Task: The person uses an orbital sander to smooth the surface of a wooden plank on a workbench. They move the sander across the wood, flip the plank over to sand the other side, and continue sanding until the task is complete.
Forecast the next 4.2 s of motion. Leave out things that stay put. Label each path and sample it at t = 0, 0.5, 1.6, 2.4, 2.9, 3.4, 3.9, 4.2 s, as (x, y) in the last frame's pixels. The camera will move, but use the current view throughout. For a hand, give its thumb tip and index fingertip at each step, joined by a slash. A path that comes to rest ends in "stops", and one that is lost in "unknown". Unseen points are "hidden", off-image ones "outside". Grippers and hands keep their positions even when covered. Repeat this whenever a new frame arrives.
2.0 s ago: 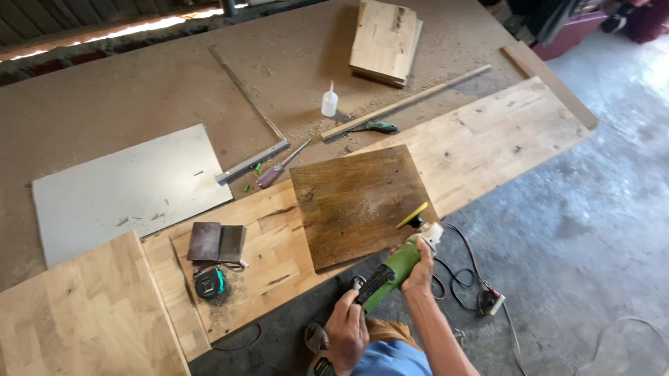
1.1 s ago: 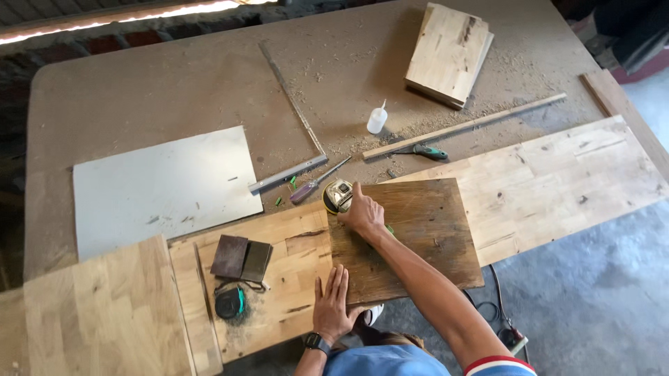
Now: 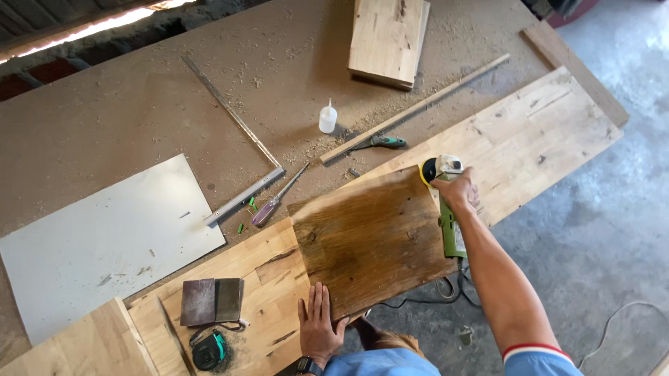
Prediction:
green electric sander with yellow disc: (450, 198) (393, 210) (410, 209) (370, 221) (322, 223) (383, 214) (449, 191) (429, 199)
right hand: (432, 181)/(471, 169) (371, 195)/(404, 176) (388, 201)/(416, 175) (343, 208)/(375, 186) (302, 226)/(318, 200) (360, 201)/(385, 181) (432, 170)/(475, 160) (409, 182)/(437, 174)

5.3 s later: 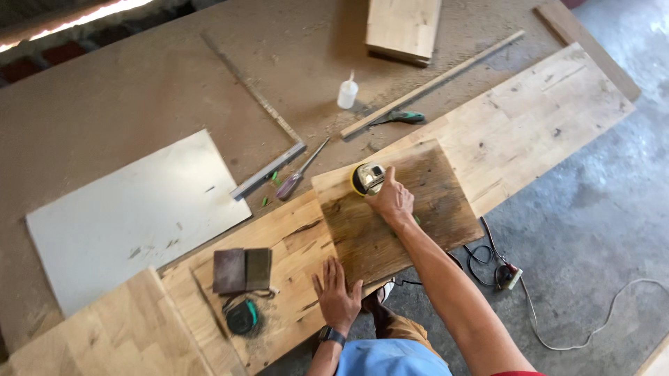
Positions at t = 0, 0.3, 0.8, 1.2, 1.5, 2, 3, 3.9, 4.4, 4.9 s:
green electric sander with yellow disc: (390, 198) (436, 188) (448, 183) (399, 202) (356, 219) (392, 192) (433, 191) (359, 223) (421, 205) (433, 200)
right hand: (366, 198)/(386, 179) (411, 178)/(441, 160) (428, 165)/(462, 154) (377, 187)/(404, 175) (331, 210)/(363, 177) (369, 189)/(393, 169) (410, 175)/(441, 163) (342, 224)/(354, 196) (399, 202)/(421, 183) (402, 190)/(441, 163)

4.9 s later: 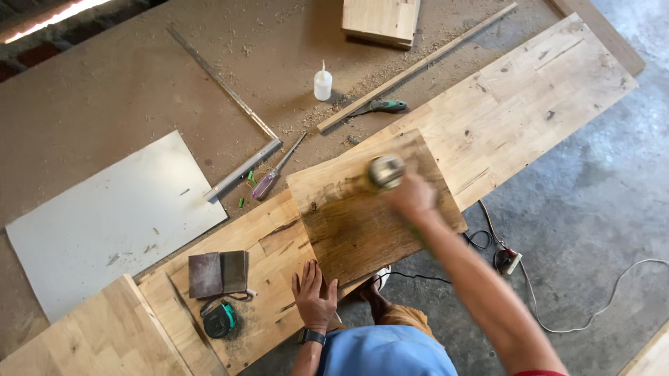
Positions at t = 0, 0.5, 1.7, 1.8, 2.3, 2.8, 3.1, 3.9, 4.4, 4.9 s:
green electric sander with yellow disc: (406, 198) (368, 204) (385, 218) (372, 222) (349, 227) (437, 201) (461, 192) (328, 247) (390, 211) (457, 185)
left hand: (335, 279)/(319, 264) (334, 279)/(318, 265) (332, 279)/(317, 264) (333, 279)/(319, 266) (328, 285)/(321, 274) (330, 282)/(322, 272) (333, 281)/(322, 271) (316, 301)/(311, 289) (329, 299)/(312, 276) (331, 294)/(317, 272)
right hand: (373, 189)/(414, 159) (345, 202)/(358, 171) (360, 202)/(397, 181) (344, 211)/(379, 188) (326, 229)/(347, 201) (412, 192)/(442, 174) (440, 171)/(474, 160) (300, 239)/(328, 210) (367, 208)/(399, 174) (440, 163)/(476, 155)

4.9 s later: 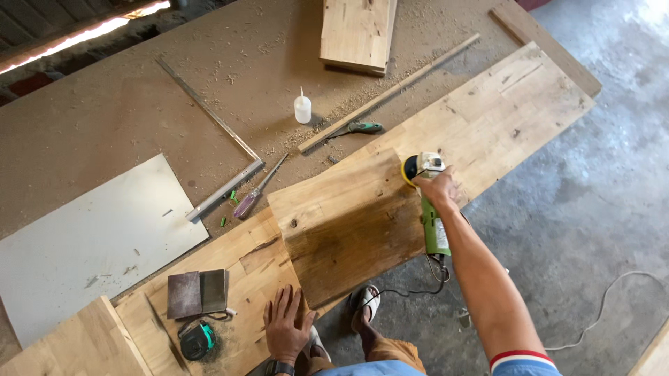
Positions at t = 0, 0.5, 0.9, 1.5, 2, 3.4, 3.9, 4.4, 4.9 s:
green electric sander with yellow disc: (432, 200) (381, 208) (307, 246) (377, 200) (424, 192) (396, 226) (443, 217) (390, 242) (310, 281)
left hand: (313, 311)/(299, 289) (310, 310)/(298, 290) (306, 314)/(295, 296) (303, 312)/(295, 296) (304, 309)/(298, 294) (316, 319)/(313, 295) (314, 317)/(314, 295) (314, 317)/(313, 295) (309, 322)/(308, 302)
right hand: (414, 179)/(448, 171) (355, 197)/(391, 166) (277, 240)/(306, 210) (356, 196)/(378, 167) (403, 174)/(436, 161) (377, 222)/(401, 193) (423, 198)/(451, 190) (362, 226)/(395, 211) (276, 277)/(310, 240)

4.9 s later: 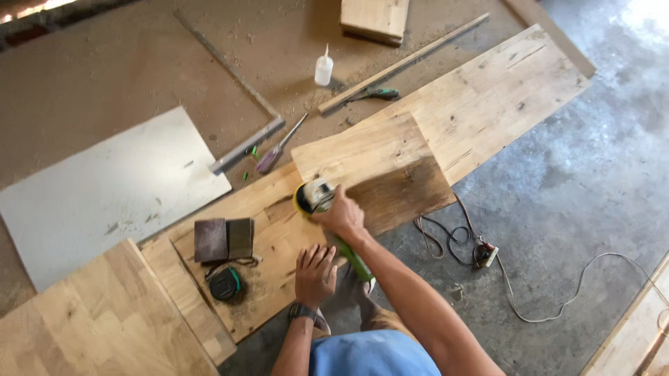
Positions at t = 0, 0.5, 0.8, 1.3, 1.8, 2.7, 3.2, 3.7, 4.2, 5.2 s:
green electric sander with yellow disc: (338, 226) (380, 199) (438, 181) (400, 192) (368, 194) (422, 188) (358, 220) (411, 199) (469, 183) (386, 208)
right hand: (307, 219)/(337, 189) (362, 197)/(381, 171) (418, 169)/(440, 157) (376, 190)/(401, 162) (335, 193)/(365, 158) (396, 181)/(438, 148) (336, 225)/(352, 196) (393, 189)/(413, 168) (453, 167)/(486, 154) (362, 200)/(386, 175)

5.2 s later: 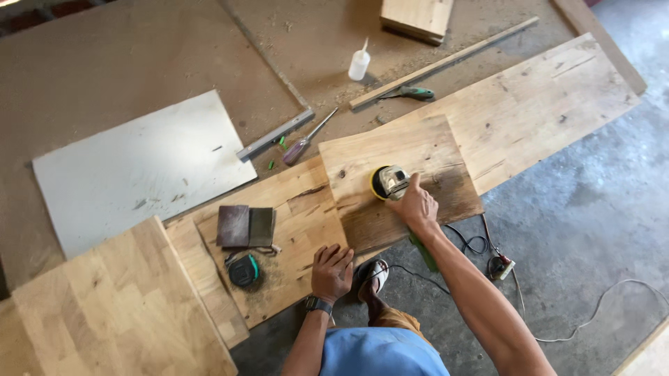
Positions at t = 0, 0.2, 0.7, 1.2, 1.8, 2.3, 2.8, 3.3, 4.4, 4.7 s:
green electric sander with yellow disc: (411, 212) (393, 218) (390, 208) (419, 208) (383, 224) (416, 216) (490, 200) (545, 226) (558, 307) (599, 272)
short dark-stained wooden plank: (399, 183) (399, 183) (399, 183) (399, 183) (399, 183) (399, 183) (399, 183) (406, 180) (411, 206) (399, 223)
left hand: (352, 262)/(354, 251) (352, 262)/(355, 251) (351, 261)/(354, 250) (353, 262)/(355, 251) (353, 261)/(357, 250) (354, 261)/(357, 249) (355, 260)/(359, 250) (361, 170)/(344, 138) (384, 252)/(390, 257) (365, 267)/(363, 262)
right hand: (387, 202)/(414, 178) (366, 218)/(392, 188) (362, 205)/(388, 178) (391, 202)/(423, 176) (357, 228)/(378, 198) (391, 211)/(414, 193) (471, 186)/(500, 173) (554, 197)/(558, 211) (594, 298)/(575, 294) (636, 257)/(615, 254)

